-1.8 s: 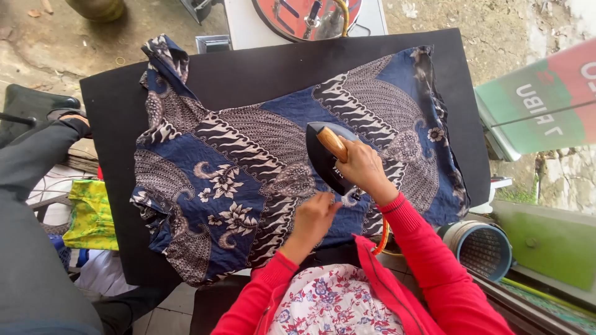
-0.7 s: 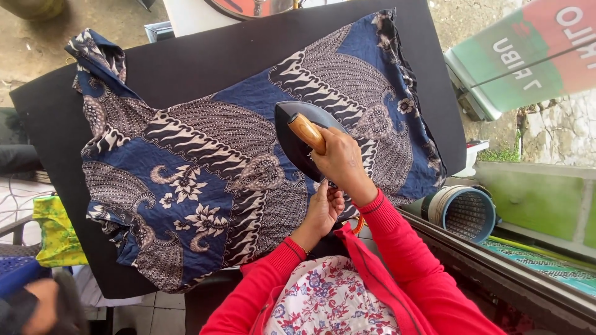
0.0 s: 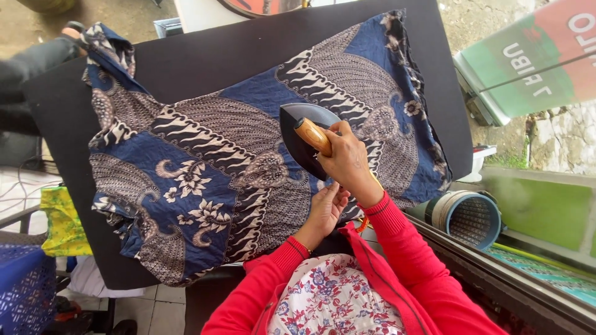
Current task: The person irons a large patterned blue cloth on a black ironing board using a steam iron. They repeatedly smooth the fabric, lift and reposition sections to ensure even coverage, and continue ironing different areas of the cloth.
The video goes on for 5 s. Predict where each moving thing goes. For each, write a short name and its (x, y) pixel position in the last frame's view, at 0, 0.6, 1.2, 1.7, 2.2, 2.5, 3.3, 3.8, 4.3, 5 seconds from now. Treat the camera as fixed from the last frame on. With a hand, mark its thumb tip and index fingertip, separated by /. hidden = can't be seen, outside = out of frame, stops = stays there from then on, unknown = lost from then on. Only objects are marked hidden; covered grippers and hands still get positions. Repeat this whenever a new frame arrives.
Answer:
steam iron with wooden handle: (315, 141) (250, 152) (223, 145) (150, 163) (131, 166) (138, 187) (189, 177) (128, 182) (140, 187) (243, 115)
blue patterned batik garment: (263, 156) (263, 156) (245, 145) (238, 157) (248, 157) (257, 153) (258, 154) (258, 156) (257, 153) (273, 155)
left hand: (337, 181)/(339, 186) (143, 175)/(142, 169) (95, 149)/(92, 153) (88, 188)/(101, 187) (107, 215)/(111, 210) (132, 225)/(138, 234) (113, 245)/(127, 238) (128, 257)/(141, 254) (124, 261)/(136, 254) (126, 252)/(135, 247)
right hand: (324, 155)/(319, 135) (251, 153)/(249, 150) (221, 149)/(223, 144) (142, 181)/(143, 173) (125, 185)/(124, 179) (130, 210)/(131, 201) (192, 195)/(190, 189) (108, 202)/(107, 196) (136, 204)/(133, 205) (239, 114)/(239, 109)

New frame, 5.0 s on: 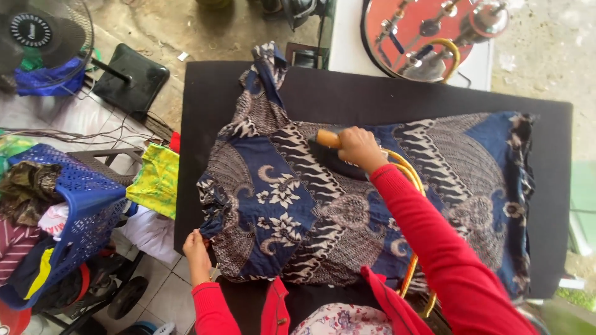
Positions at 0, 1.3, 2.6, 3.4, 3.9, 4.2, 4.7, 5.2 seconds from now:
steam iron with wooden handle: (346, 153) (393, 176) (380, 136) (519, 163) (460, 228) (515, 222) (490, 246) (497, 233)
blue patterned batik garment: (359, 197) (354, 199) (354, 201) (347, 198) (351, 190) (351, 190) (351, 190) (376, 169)
right hand: (344, 151)/(344, 146) (399, 172)/(397, 168) (381, 126)/(385, 121) (531, 157)/(540, 154) (466, 230)/(464, 228) (530, 221)/(525, 219) (490, 248)/(488, 244) (494, 234)/(493, 230)

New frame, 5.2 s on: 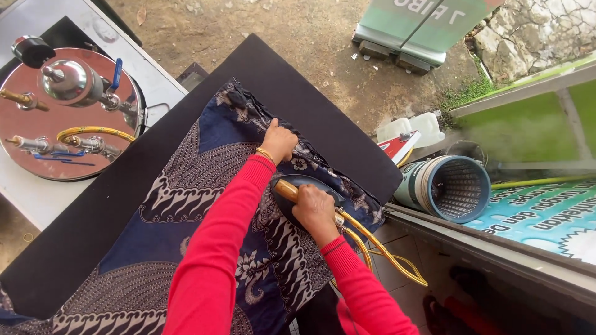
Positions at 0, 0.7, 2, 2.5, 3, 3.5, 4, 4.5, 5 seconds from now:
steam iron with wooden handle: (305, 200) (305, 158) (275, 125) (273, 126) (270, 123) (262, 98) (281, 136) (284, 137) (259, 101)
blue patterned batik garment: (172, 261) (165, 256) (160, 253) (163, 253) (157, 270) (157, 270) (176, 250) (177, 261) (185, 279)
left hand: (287, 150)/(291, 144) (268, 103)/(261, 92) (255, 85)/(248, 88) (232, 72)/(232, 71) (216, 67)/(203, 50) (206, 162)/(200, 160) (240, 69)/(234, 76) (230, 83)/(229, 83) (214, 173)/(208, 160)
right hand: (302, 205)/(303, 199) (307, 153)/(307, 149) (275, 124)/(274, 119) (273, 124)/(272, 118) (271, 115)/(273, 110) (263, 83)/(268, 77) (285, 127)/(288, 123) (286, 125)/(288, 120) (257, 81)/(262, 77)

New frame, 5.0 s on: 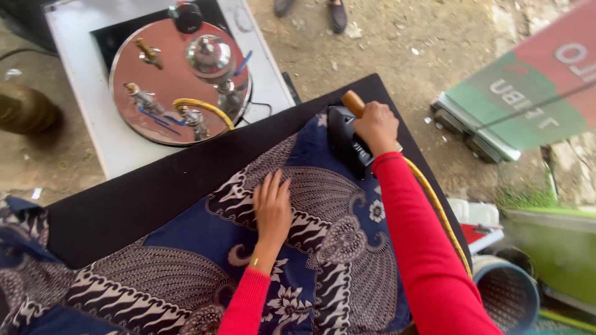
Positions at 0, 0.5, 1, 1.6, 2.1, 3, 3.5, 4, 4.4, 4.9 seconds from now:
steam iron with wooden handle: (356, 136) (332, 186) (330, 136) (331, 138) (361, 197) (335, 267) (265, 305) (246, 325) outside outside
blue patterned batik garment: (210, 270) (210, 270) (210, 270) (210, 270) (210, 270) (210, 270) (210, 270) (210, 270) (228, 292) (245, 277)
left hand: (288, 189)/(288, 174) (233, 221)/(218, 203) (231, 217)/(219, 202) (226, 216)/(215, 201) outside/(235, 315) outside outside outside outside outside
right hand: (366, 117)/(368, 115) (336, 183)/(335, 178) (331, 126)/(332, 120) (336, 122)/(340, 118) (367, 188)/(370, 184) (348, 263)/(351, 256) (268, 312)/(270, 303) (248, 326)/(252, 311) outside/(185, 333) outside

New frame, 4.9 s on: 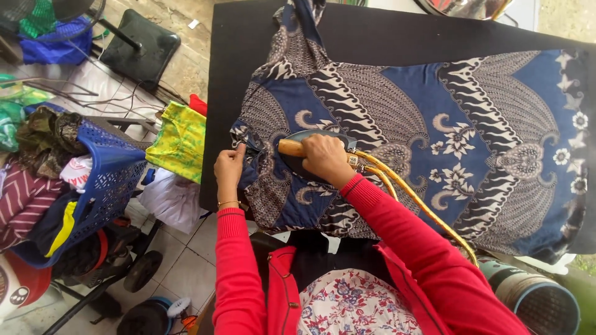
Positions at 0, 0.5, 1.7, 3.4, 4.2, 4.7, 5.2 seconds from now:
steam iron with wooden handle: (315, 154) (291, 152) (273, 195) (473, 181) outside (585, 199) outside
blue patterned batik garment: (400, 154) (398, 156) (396, 158) (374, 146) (386, 145) (395, 144) (397, 152)
left hand: (241, 145)/(237, 154) (240, 177)/(231, 184) (246, 249)/(257, 253) (231, 186)/(226, 191) unknown
right hand: (311, 160)/(311, 159) (285, 159)/(286, 156) (260, 208)/(260, 209) (489, 177)/(490, 172) outside outside outside

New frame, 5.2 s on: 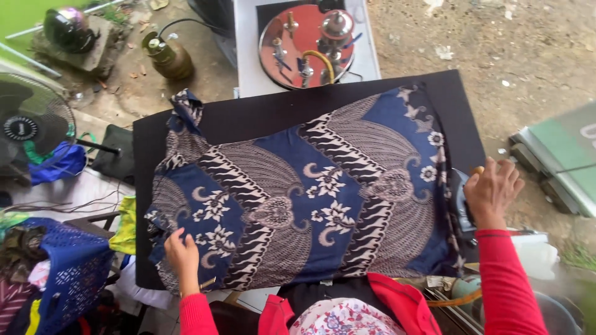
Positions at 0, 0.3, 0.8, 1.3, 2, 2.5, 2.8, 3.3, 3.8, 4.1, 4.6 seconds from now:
blue patterned batik garment: (291, 197) (290, 198) (283, 197) (280, 169) (285, 167) (288, 167) (286, 177) (278, 172) (283, 175) stops
left hand: (188, 234)/(182, 225) (171, 198)/(170, 193) (167, 181)/(157, 187) (142, 128)/(136, 130) unknown
right hand: (476, 177)/(487, 161) (435, 146)/(460, 130) (409, 168)/(417, 163) (438, 109)/(444, 101) (424, 214)/(422, 217) (449, 202)/(457, 205) (447, 242)/(462, 243) (451, 242)/(455, 242) (458, 229)/(471, 227) (486, 239)/(500, 230) (470, 234)/(475, 235)

